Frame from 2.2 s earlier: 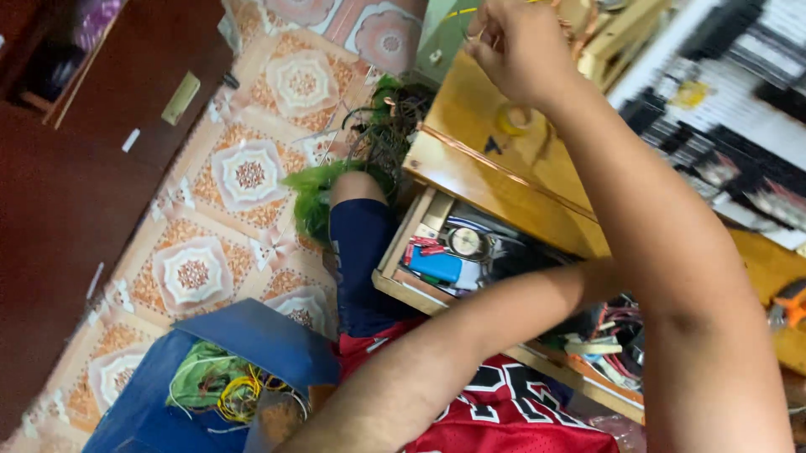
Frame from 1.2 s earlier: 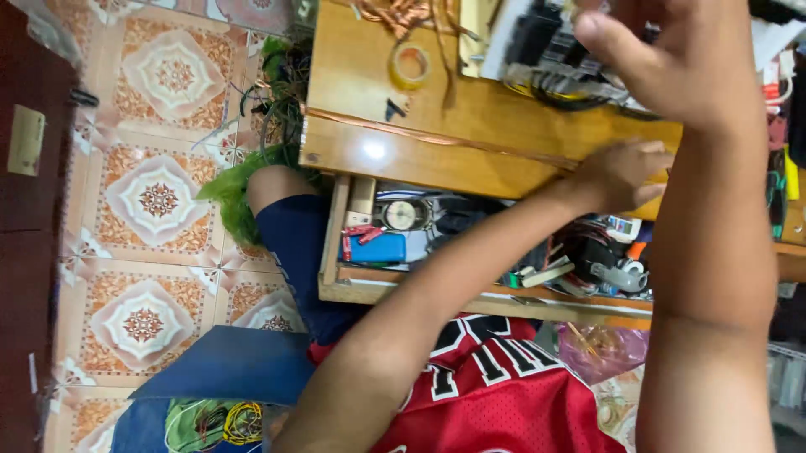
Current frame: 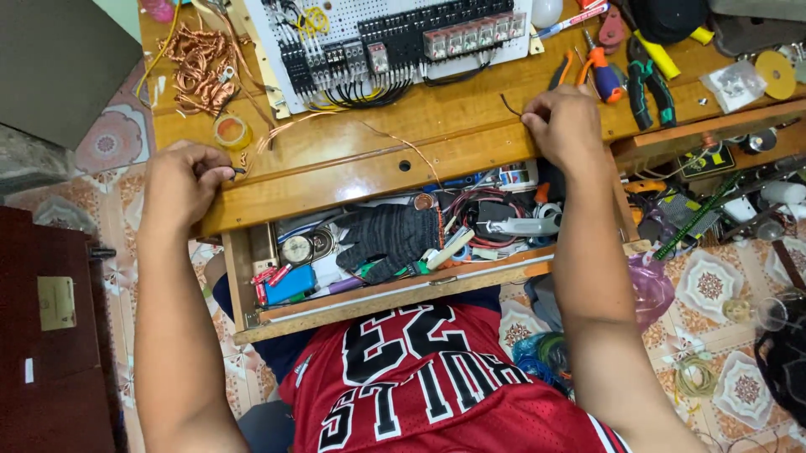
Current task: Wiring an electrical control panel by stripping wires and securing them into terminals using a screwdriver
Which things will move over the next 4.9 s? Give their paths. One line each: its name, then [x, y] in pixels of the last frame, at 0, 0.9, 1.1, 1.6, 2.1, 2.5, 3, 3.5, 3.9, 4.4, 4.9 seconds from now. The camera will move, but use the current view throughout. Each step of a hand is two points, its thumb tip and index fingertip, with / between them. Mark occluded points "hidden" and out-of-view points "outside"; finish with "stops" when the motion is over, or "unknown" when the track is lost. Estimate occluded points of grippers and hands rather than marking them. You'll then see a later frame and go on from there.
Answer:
short black wire with copper core: [510, 107] [495, 110] [490, 100] [454, 133] [446, 139] [449, 139] [438, 133] [447, 141] [449, 136] [448, 151] [442, 163]
left hand: [229, 170]/[228, 161] [108, 110]/[88, 87] [213, 84]/[202, 60] [440, 134]/[442, 122] [430, 146]/[428, 141] [425, 142]/[424, 144] [416, 138]/[413, 144] [425, 148]/[424, 142] [428, 148]/[424, 131] [434, 149]/[433, 152] [433, 159]/[439, 166]
right hand: [526, 118]/[529, 112] [516, 113]/[518, 114] [511, 109]/[513, 109] [472, 132]/[475, 125] [465, 138]/[465, 135] [474, 131]/[470, 126] [464, 141]/[465, 121] [466, 137]/[470, 139] [468, 133]/[474, 133] [440, 160]/[447, 125] [446, 157]/[447, 162]

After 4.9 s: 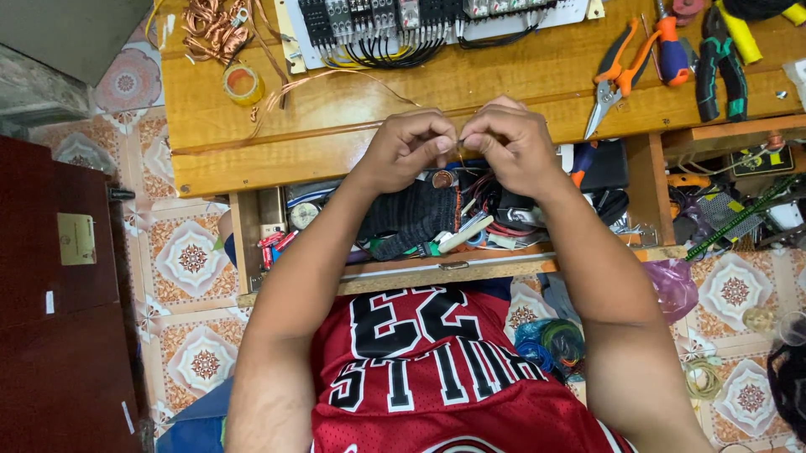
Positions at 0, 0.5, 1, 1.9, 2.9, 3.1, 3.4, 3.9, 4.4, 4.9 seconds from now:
short black wire with copper core: [458, 141] [464, 131] [428, 126] [435, 120] [436, 135] [438, 137] [448, 137] [454, 142] [449, 128] [445, 130]
green and black pliers: [718, 67] [718, 67] [724, 43] [502, 123] [504, 132] [501, 138] [511, 144] [520, 151] [505, 130] [502, 134]
left hand: [448, 135]/[454, 145] [463, 142]/[467, 128] [421, 101]/[426, 105] [426, 120]/[443, 131] [428, 134]/[435, 142] [443, 144]/[438, 139] [444, 136]/[435, 144] [451, 143]/[444, 145] [441, 132]/[448, 133] [438, 132]/[442, 137]
right hand: [464, 134]/[464, 140] [465, 135]/[462, 143] [701, 57]/[741, 49] [512, 143]/[532, 136] [516, 151]/[536, 135] [517, 157]/[534, 143] [526, 166]/[541, 153] [528, 169]/[546, 161] [508, 152]/[538, 143] [510, 151]/[537, 141]

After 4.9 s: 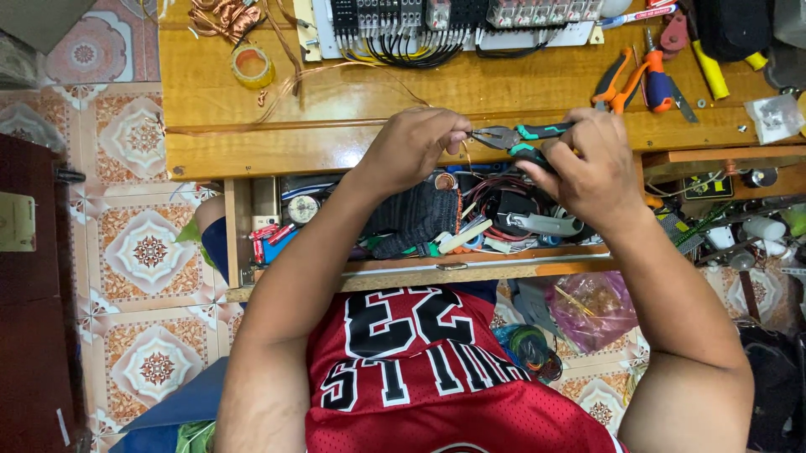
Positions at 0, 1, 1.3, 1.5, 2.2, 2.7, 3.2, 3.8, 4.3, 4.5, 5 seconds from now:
short black wire with copper core: [470, 132] [472, 136] [468, 137] [469, 137] [474, 135] [468, 130] [469, 132] [471, 140] [467, 139] [470, 138] [452, 81]
green and black pliers: [521, 141] [521, 141] [519, 146] [524, 149] [528, 145] [527, 139] [522, 140] [519, 149] [533, 162] [533, 156] [543, 114]
left hand: [463, 133]/[465, 139] [470, 140]/[465, 138] [469, 134]/[463, 137] [464, 124]/[460, 138] [468, 135]/[464, 134] [459, 128]/[461, 127] [460, 127]/[461, 129] [475, 143]/[470, 136] [462, 129]/[444, 144] [467, 132]/[449, 141] [433, 101]/[438, 92]
right hand: [526, 158]/[551, 151] [528, 159]/[555, 153] [519, 169]/[549, 159] [518, 172]/[554, 165] [523, 173]/[555, 160] [523, 163]/[551, 150] [518, 165]/[552, 153] [513, 171]/[547, 163] [529, 178]/[555, 181] [531, 175]/[557, 174] [538, 132]/[565, 122]

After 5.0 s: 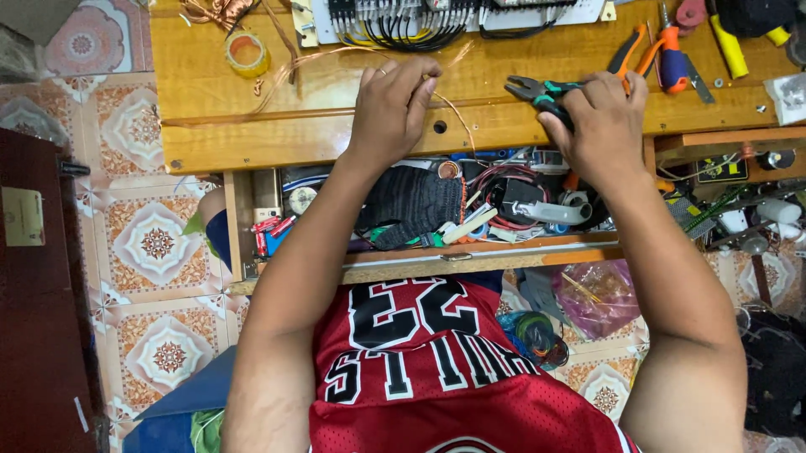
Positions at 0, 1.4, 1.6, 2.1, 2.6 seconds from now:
short black wire with copper core: [451, 63] [482, 131] [480, 133] [455, 109] [464, 106]
green and black pliers: [547, 96] [569, 92] stops
left hand: [431, 85]/[436, 76] [469, 132]/[475, 136] [473, 140]/[476, 135] [446, 96]/[447, 95] [455, 110]/[459, 107]
right hand: [542, 115]/[570, 103] [491, 108]/[491, 107] [485, 114]/[484, 111] [459, 122]/[458, 114] [466, 119]/[464, 115]

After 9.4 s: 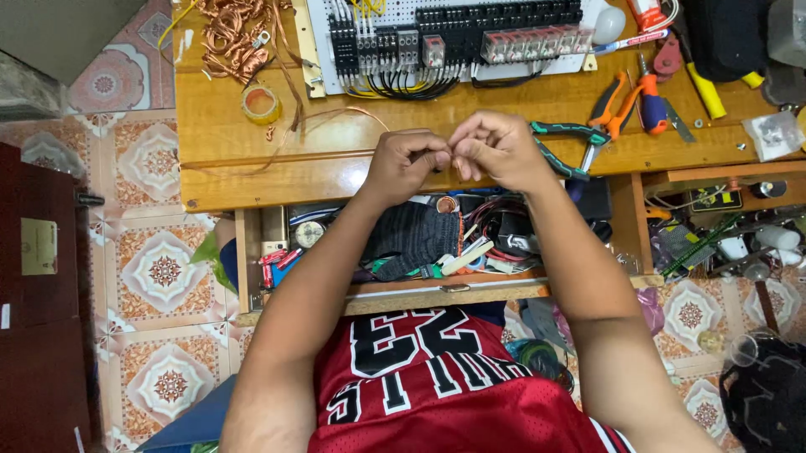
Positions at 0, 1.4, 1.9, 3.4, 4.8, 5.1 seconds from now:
left hand: [451, 150]/[455, 155] [459, 153]/[459, 153] [442, 138]/[447, 133] [456, 153]/[457, 159] [451, 143]/[446, 146] [450, 144]/[446, 143]
right hand: [454, 148]/[447, 140] [469, 148]/[474, 164] [454, 145]/[454, 133] [457, 143]/[463, 162] [467, 138]/[469, 156] [448, 155]/[446, 138]

